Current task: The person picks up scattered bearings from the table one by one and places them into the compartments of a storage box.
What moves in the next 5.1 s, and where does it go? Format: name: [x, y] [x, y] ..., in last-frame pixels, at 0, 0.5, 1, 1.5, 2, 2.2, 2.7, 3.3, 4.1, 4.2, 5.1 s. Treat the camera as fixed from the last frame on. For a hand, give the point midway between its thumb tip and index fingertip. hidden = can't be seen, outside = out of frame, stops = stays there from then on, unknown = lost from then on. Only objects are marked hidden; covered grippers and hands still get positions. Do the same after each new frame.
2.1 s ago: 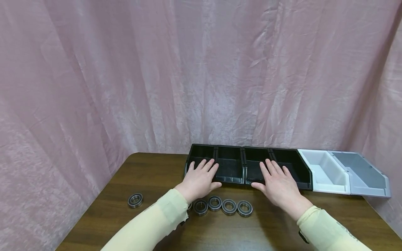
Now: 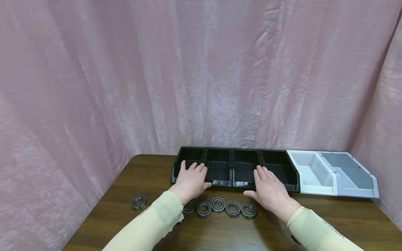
row of joined black, white and gray storage bins: [262, 171] [254, 171] [249, 171] [242, 171] [237, 171] [236, 171] [231, 171] [225, 172] [218, 171] [217, 171] [212, 170]
left hand: [207, 176] [198, 176] [192, 176] [187, 176] [182, 174] [187, 173] [203, 174] [197, 174] [190, 173] [190, 173] [185, 173]
right hand: [248, 182] [251, 177] [265, 177] [263, 179] [257, 180] [256, 181] [251, 182] [245, 183] [238, 184] unknown

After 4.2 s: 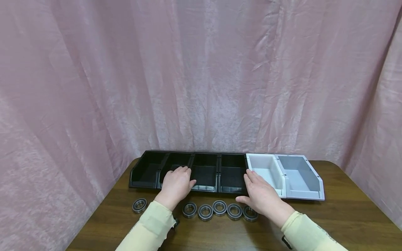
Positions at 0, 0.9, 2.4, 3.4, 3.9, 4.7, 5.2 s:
row of joined black, white and gray storage bins: [219, 174] [213, 173] [208, 173] stops
left hand: [191, 176] [186, 176] [179, 178] stops

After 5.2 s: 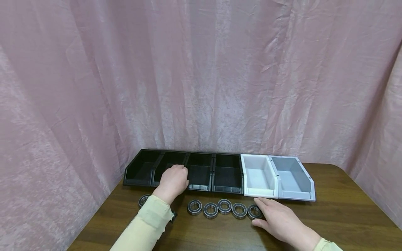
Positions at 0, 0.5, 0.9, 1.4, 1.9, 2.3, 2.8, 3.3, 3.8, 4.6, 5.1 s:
metal ball bearing: [255, 212] [255, 212] [255, 212] [255, 212] [255, 212] [255, 213] [256, 212] [258, 211] [261, 209] [264, 201] [267, 197]
right hand: [250, 210] [249, 209] [248, 211] [250, 212] [251, 214] [252, 215] [252, 215] [253, 213] [256, 211] [260, 202] [263, 198]

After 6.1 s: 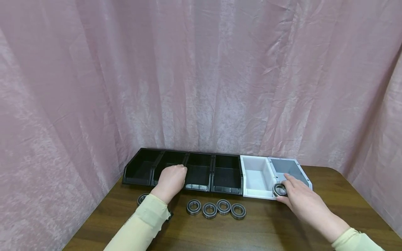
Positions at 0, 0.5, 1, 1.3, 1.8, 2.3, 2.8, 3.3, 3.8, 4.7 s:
metal ball bearing: [281, 190] [289, 185] [292, 179] [293, 177] [290, 176] [290, 177] [288, 178] [286, 180] [286, 181] [286, 184]
right hand: [277, 193] [285, 187] [289, 181] [291, 179] [289, 176] [289, 177] [288, 177] [285, 178] [285, 180] [283, 185]

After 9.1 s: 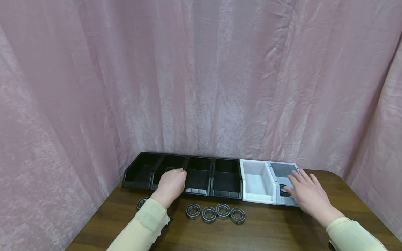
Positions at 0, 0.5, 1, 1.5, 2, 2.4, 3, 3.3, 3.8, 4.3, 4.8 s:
right hand: [284, 182] [278, 185] [275, 188] [269, 191] [265, 194] [262, 196] [259, 198] [258, 198] [258, 200] [256, 200] [253, 200]

